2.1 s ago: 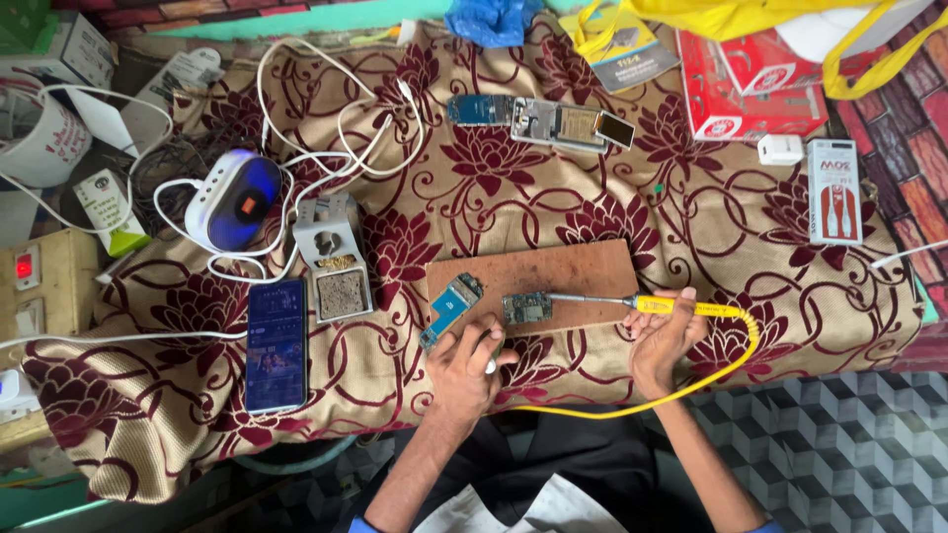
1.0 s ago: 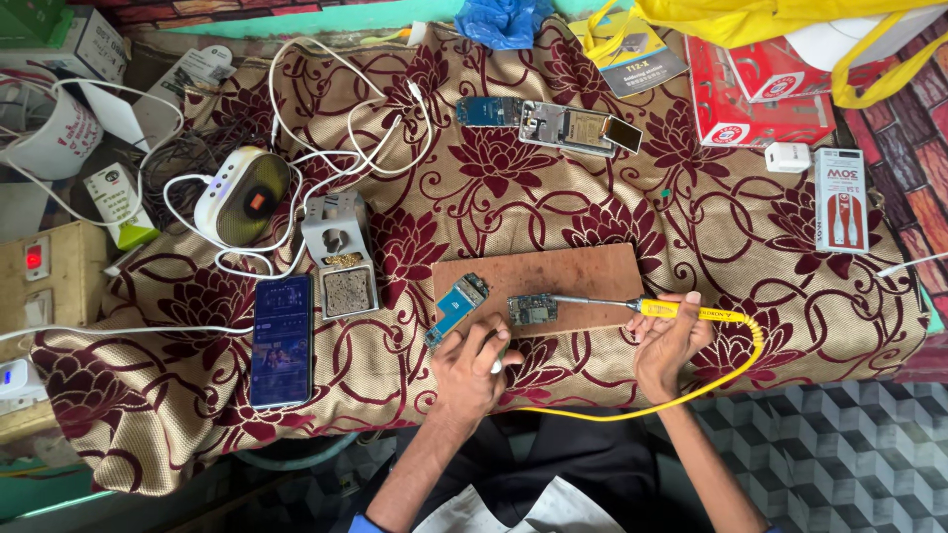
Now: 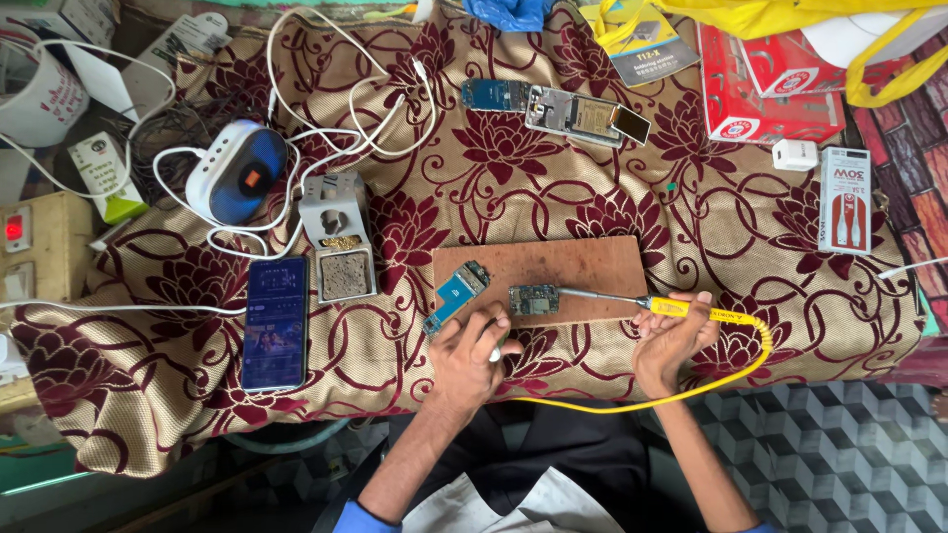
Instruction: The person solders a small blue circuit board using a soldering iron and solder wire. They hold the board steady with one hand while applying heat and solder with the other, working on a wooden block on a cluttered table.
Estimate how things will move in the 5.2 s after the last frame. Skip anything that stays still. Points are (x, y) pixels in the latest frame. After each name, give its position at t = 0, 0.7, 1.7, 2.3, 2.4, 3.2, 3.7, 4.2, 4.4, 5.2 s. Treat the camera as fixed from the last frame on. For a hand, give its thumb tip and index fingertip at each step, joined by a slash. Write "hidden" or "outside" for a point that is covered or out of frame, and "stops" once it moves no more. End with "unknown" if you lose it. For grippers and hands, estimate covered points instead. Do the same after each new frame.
yellow soldering iron: (668, 306) (673, 311) (673, 309) (668, 313) (665, 311) (663, 316) (665, 320) (664, 327) (660, 330) (674, 313)
right hand: (708, 298)/(677, 303) (719, 300)/(686, 304) (718, 300)/(684, 304) (714, 301)/(678, 304) (709, 302)/(675, 304) (705, 302)/(677, 310) (703, 304)/(678, 318) (716, 326)/(677, 325) (708, 334)/(673, 327) (717, 306)/(685, 306)

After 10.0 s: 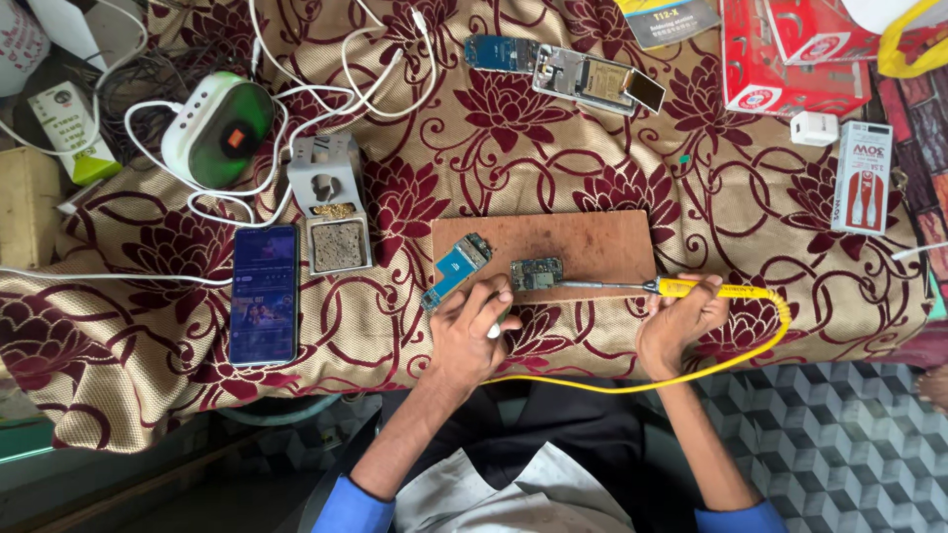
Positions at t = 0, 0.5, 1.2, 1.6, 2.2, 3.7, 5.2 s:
yellow soldering iron: (677, 287) (680, 291) (675, 289) (684, 286) (676, 285) (662, 293) (643, 291)
right hand: (716, 275)/(684, 285) (724, 281)/(689, 285) (711, 276)/(680, 289) (722, 276)/(687, 283) (720, 281)/(681, 280) (707, 287)/(681, 286) (677, 287)/(653, 283)

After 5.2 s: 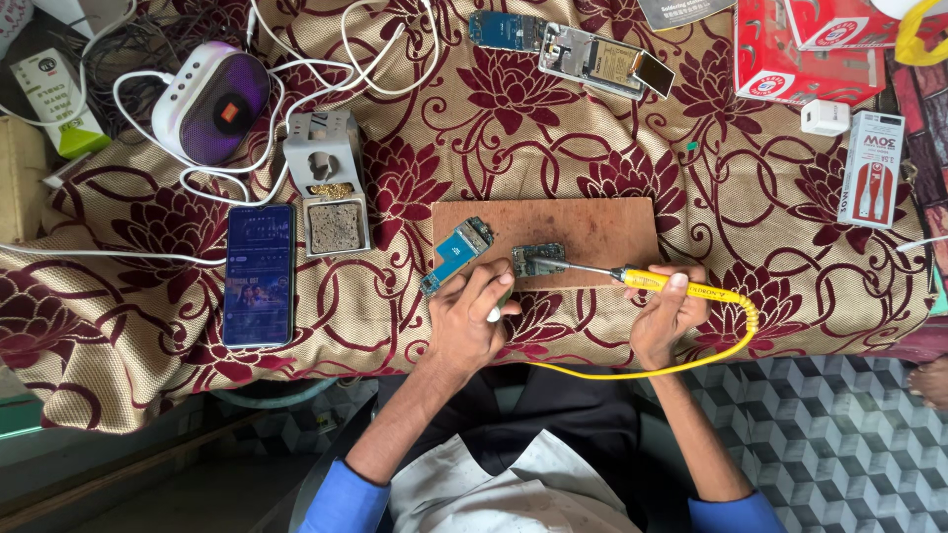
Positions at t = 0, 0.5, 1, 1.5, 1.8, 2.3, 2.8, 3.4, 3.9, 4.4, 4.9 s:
yellow soldering iron: (644, 280) (645, 279) (645, 279) (645, 278) (646, 278) (644, 277) (641, 284) (652, 278) (657, 283) (662, 263) (642, 271)
small green tool with white end: (495, 311) (495, 311) (495, 310) (495, 309) (495, 310) (494, 310) (493, 308) (493, 307) (478, 291) (478, 281) (482, 291)
left hand: (519, 299)/(510, 274) (522, 301)/(510, 275) (519, 301)/(510, 273) (518, 301)/(511, 271) (517, 301)/(510, 272) (519, 300)/(508, 274) (512, 299)/(509, 272) (501, 301)/(508, 272) (474, 294)/(485, 264) (476, 298)/(472, 242) (477, 291)/(475, 254)
right hand: (679, 277)/(655, 273) (680, 277)/(657, 270) (680, 279)/(654, 272) (683, 276)/(656, 270) (683, 275)/(656, 268) (680, 275)/(656, 269) (678, 280)/(658, 277) (691, 279)/(662, 269) (692, 290)/(665, 275) (706, 260)/(672, 253) (682, 264)/(654, 265)

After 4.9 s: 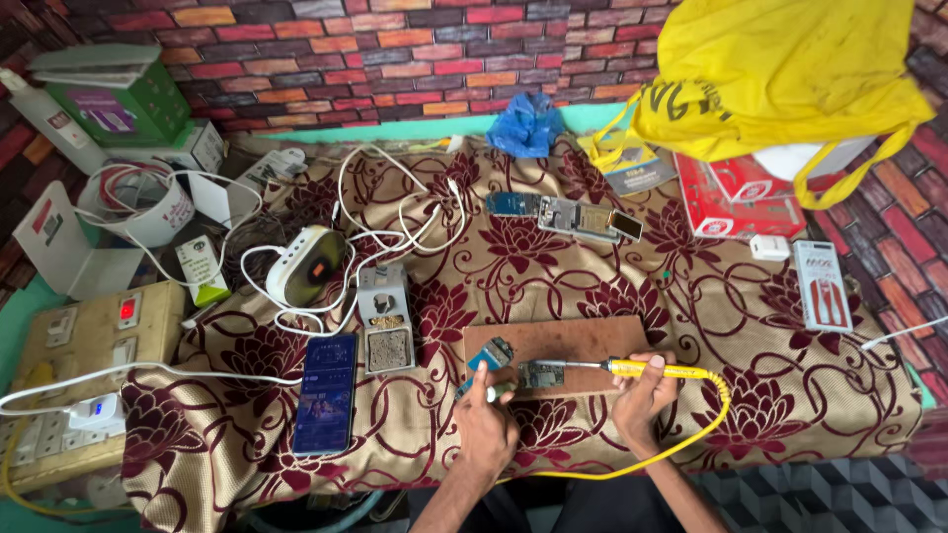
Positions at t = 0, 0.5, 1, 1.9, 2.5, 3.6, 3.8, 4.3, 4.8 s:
yellow soldering iron: (628, 367) (635, 367) (629, 367) (628, 363) (625, 366) (572, 330) (573, 326) (586, 338) (604, 340)
small green tool with white end: (495, 391) (489, 385) (488, 384) (488, 382) (494, 385) (505, 387) (500, 371) stops
left hand: (491, 392)/(486, 358) (492, 397)/(477, 364) (491, 393)/(475, 356) (490, 387)/(479, 359) (498, 395)/(486, 361) (514, 386)/(493, 359) (500, 395)/(492, 345) (497, 394)/(496, 349) (502, 396)/(504, 350)
right hand: (658, 358)/(638, 362) (669, 359)/(646, 362) (659, 358)/(638, 363) (662, 352)/(641, 358) (655, 351)/(640, 362) (561, 315)/(572, 329) (563, 311)/(578, 322) (573, 324)/(589, 345) (621, 325)/(625, 338)

